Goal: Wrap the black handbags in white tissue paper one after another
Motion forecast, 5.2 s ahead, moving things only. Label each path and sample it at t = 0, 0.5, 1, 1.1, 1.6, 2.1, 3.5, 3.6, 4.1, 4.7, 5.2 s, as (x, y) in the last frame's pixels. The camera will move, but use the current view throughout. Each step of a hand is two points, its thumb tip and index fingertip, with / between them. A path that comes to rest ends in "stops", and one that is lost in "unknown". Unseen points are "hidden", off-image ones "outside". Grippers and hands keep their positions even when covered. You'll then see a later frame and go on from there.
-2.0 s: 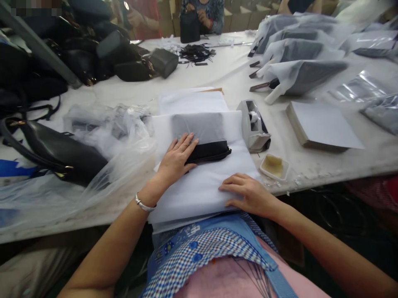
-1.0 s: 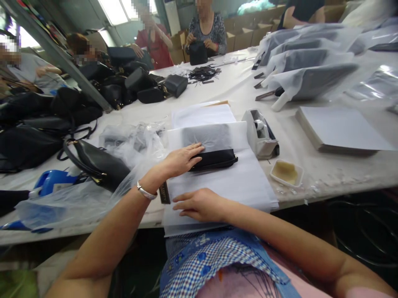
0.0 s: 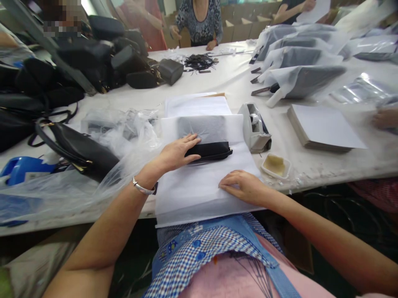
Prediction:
black handbag with hang tag: (203, 140) (203, 140) (203, 140) (203, 140) (204, 139) (201, 132) (203, 141) stops
white tissue paper sheet: (205, 171) (206, 169) (205, 170) (205, 170) (204, 168) (200, 142) stops
left hand: (200, 156)/(201, 139) (200, 156)/(201, 140) (199, 156)/(201, 139) (199, 156)/(201, 139) (199, 153)/(201, 139) (196, 134)/(198, 136) (183, 129)/(185, 130) (179, 127)/(182, 127) (204, 145)/(208, 137) stops
right hand: (221, 187)/(219, 190) (220, 209)/(210, 197) (231, 206)/(214, 195) (228, 206)/(215, 197) (225, 189)/(216, 189) (217, 139)/(212, 138) (210, 129)/(211, 126) (210, 129)/(211, 125) (211, 124)/(214, 121) (267, 128)/(264, 131) (275, 130)/(269, 133)

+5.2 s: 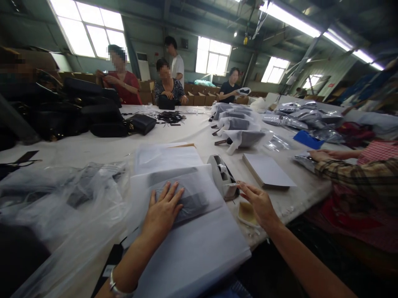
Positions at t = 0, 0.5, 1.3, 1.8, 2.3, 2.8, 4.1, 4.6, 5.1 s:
black handbag with hang tag: (178, 196) (181, 196) (179, 196) (178, 195) (178, 197) (177, 197) (165, 201) (159, 202) (168, 193)
white tissue paper sheet: (177, 197) (179, 195) (177, 193) (176, 193) (176, 198) (174, 199) (155, 203) (153, 202) (165, 192)
piece of clear tape: (232, 185) (245, 198) (192, 174) (191, 174) (191, 174) (191, 174) hidden hidden hidden
piece of clear tape: hidden hidden hidden hidden hidden (235, 194) (162, 186) (156, 183) hidden
left hand: (178, 203)/(184, 189) (178, 203)/(183, 189) (177, 203)/(184, 189) (177, 202)/(183, 188) (178, 202)/(183, 189) (179, 202)/(183, 189) (155, 190)/(153, 171) (153, 191)/(149, 173) (150, 188)/(153, 172)
right hand: (241, 184)/(237, 186) (246, 192)/(244, 196) (194, 177)/(199, 175) (212, 159)/(214, 158) (230, 177)/(229, 178) (237, 191)/(236, 195) (165, 188)/(171, 186) (160, 187)/(166, 178) (184, 164)/(185, 164)

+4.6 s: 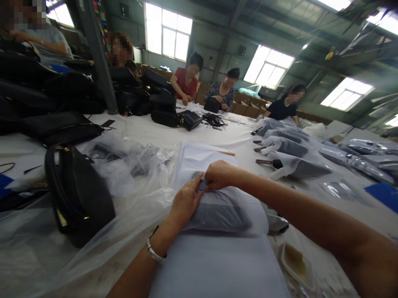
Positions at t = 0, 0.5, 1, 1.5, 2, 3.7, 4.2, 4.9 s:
black handbag with hang tag: (213, 207) (226, 203) (232, 202) (239, 159) (239, 156) (325, 163) stops
white tissue paper sheet: (213, 206) (229, 203) (239, 201) (247, 156) (245, 155) (332, 158) stops
black leather handbag with loop handle: (80, 195) (80, 195) (80, 195) (80, 195) hidden (28, 229) (119, 167) (227, 189)
left hand: (201, 191)/(202, 172) (201, 187)/(206, 173) (223, 192)/(221, 176) (212, 170)/(204, 148) (212, 156)/(203, 139) outside (83, 200)/(94, 169) (260, 213)/(235, 188)
right hand: (207, 189)/(212, 181) (235, 175)/(234, 175) (240, 224)/(226, 205) (240, 157)/(240, 143) (241, 160)/(240, 155) (260, 234)/(246, 212) (211, 248)/(211, 246) (270, 208)/(252, 205)

